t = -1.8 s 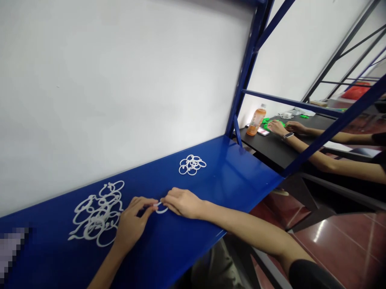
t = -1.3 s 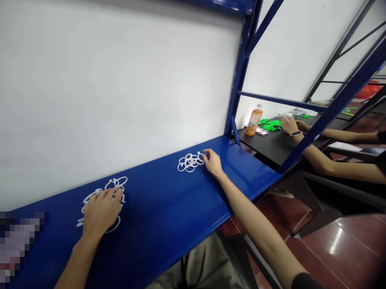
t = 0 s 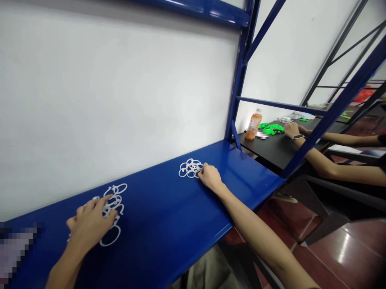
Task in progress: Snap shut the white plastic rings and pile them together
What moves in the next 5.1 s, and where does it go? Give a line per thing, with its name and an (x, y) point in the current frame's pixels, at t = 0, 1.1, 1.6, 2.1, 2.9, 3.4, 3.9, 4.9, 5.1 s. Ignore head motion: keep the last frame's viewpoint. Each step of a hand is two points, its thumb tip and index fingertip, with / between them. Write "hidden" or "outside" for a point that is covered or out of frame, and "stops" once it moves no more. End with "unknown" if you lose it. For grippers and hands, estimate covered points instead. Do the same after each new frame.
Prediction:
white plastic ring: hidden (138, 195) (158, 201) (169, 201) (165, 211) (166, 214) (166, 211) (172, 189) (186, 173)
left hand: (113, 206)/(110, 197) (139, 203)/(143, 196) (159, 209)/(160, 198) (156, 207)/(158, 199) (156, 208)/(160, 207) (155, 208)/(160, 210) (154, 208)/(161, 207) (156, 207)/(159, 204) (160, 208)/(155, 195)
right hand: (203, 172)/(202, 172) (166, 204)/(165, 198) (164, 200)/(163, 199) (168, 197)/(166, 196) (164, 209)/(165, 207) (164, 214)/(165, 214) (163, 209)/(163, 210) (172, 196)/(166, 184) (187, 180)/(181, 167)

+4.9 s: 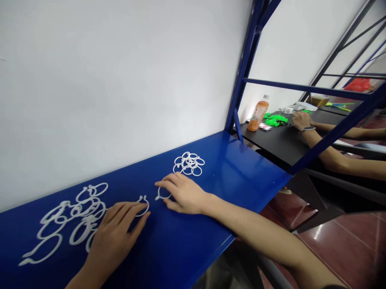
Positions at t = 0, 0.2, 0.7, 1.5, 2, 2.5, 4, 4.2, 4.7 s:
white plastic ring: (165, 192) (183, 170) (188, 171) (188, 176) stops
white plastic ring: (141, 207) (141, 206) (143, 207) (155, 213) (159, 226) (180, 174) (178, 177) stops
white plastic ring: hidden hidden hidden hidden hidden hidden (148, 205) (150, 208) (155, 220)
left hand: (145, 214)/(148, 208) (150, 213)/(145, 196) (147, 211)/(144, 196) (159, 218)/(152, 201) (148, 213)/(151, 217) (119, 204)/(110, 196) (143, 220)/(158, 215) (154, 220)/(160, 212) (149, 215)/(151, 213)
right hand: (165, 199)/(157, 184) (184, 177)/(176, 162) (189, 177)/(182, 162) (157, 208)/(155, 207) (155, 221)/(154, 225) (182, 171)/(177, 169) (157, 205)/(156, 199) (160, 205)/(158, 202) (156, 215)/(157, 215)

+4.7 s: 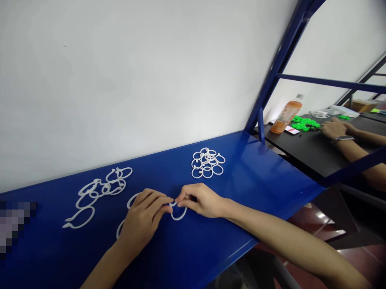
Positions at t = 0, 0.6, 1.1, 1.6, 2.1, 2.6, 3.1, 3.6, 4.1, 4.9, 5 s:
white plastic ring: (179, 210) (182, 220) (183, 221) (196, 164) (191, 166) stops
white plastic ring: hidden hidden hidden hidden hidden (153, 194) (169, 205) (172, 216) (168, 198) (204, 157) (204, 157)
white plastic ring: (134, 201) (134, 201) (134, 201) (145, 202) (147, 203) (145, 205) (145, 205) hidden hidden (149, 202) (149, 202)
left hand: (170, 204)/(172, 203) (172, 208)/(175, 215) (173, 208)/(172, 218) (136, 200)/(149, 188) (139, 195)/(147, 191) (145, 191)/(146, 187) (163, 200)/(160, 199) (164, 200)/(164, 204) (163, 197)/(164, 197) (143, 199)/(151, 191) (143, 197)/(150, 192)
right hand: (177, 206)/(178, 206) (182, 212)/(182, 218) (180, 212)/(179, 219) (198, 161)/(199, 163) (198, 158)/(200, 158) (168, 199)/(168, 189) (170, 200)/(165, 200) (169, 210)/(172, 212) (174, 195)/(168, 183) (199, 157)/(198, 155) (200, 156)/(198, 154)

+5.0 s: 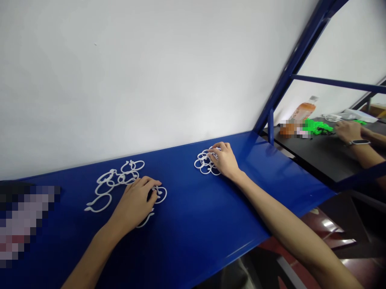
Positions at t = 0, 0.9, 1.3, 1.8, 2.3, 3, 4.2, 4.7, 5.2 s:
white plastic ring: (160, 194) (177, 195) (188, 190) (191, 187) (189, 188) (185, 198) (186, 202) stops
left hand: (155, 189)/(161, 185) (172, 190)/(173, 188) (170, 191)/(175, 190) (115, 171)/(97, 168) (135, 174)/(133, 168) (173, 192)/(181, 193) (169, 195)/(181, 198) stops
right hand: (209, 154)/(207, 152) (181, 195)/(178, 190) (187, 184)/(184, 185) (190, 182)/(186, 184) (190, 181)/(187, 182) (184, 194)/(182, 195) stops

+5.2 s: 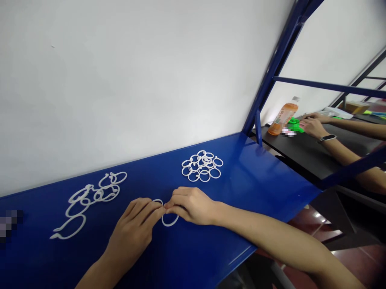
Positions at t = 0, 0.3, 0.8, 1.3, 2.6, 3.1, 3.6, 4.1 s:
white plastic ring: (169, 217) (169, 218) (169, 204) (170, 205) (167, 205) (168, 208) (218, 154) (217, 155)
left hand: (153, 210)/(166, 212) (150, 212)/(165, 212) (156, 207)/(159, 206) (157, 208)/(161, 206) (159, 209)/(164, 209) (157, 209)/(166, 206) (163, 213)/(161, 195) (152, 219)/(169, 200)
right hand: (167, 210)/(167, 211) (165, 212)/(166, 211) (162, 230)/(159, 193) (166, 218)/(161, 197) (163, 217)/(157, 197) (165, 211)/(163, 204) (218, 149)/(214, 149) (218, 150)/(213, 150)

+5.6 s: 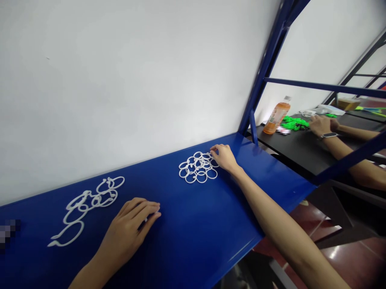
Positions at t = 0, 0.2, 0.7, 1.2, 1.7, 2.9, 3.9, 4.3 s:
white plastic ring: (152, 212) (152, 213) (152, 212) (161, 207) (165, 224) (213, 159) (209, 160) hidden
white plastic ring: hidden hidden hidden hidden (116, 244) (116, 244) (140, 233) (156, 211)
left hand: (158, 214)/(161, 211) (159, 215)/(160, 210) (159, 209)/(154, 206) (157, 206)/(153, 200) (162, 215)/(160, 213) (125, 206)/(133, 196) (145, 219)/(147, 221) (151, 207)/(146, 213)
right hand: (212, 151)/(211, 150) (212, 151)/(210, 150) (186, 169)/(185, 163) (167, 202)/(161, 201) (166, 216)/(166, 218) (214, 157)/(215, 158) (205, 159)/(209, 158) (165, 214)/(169, 201)

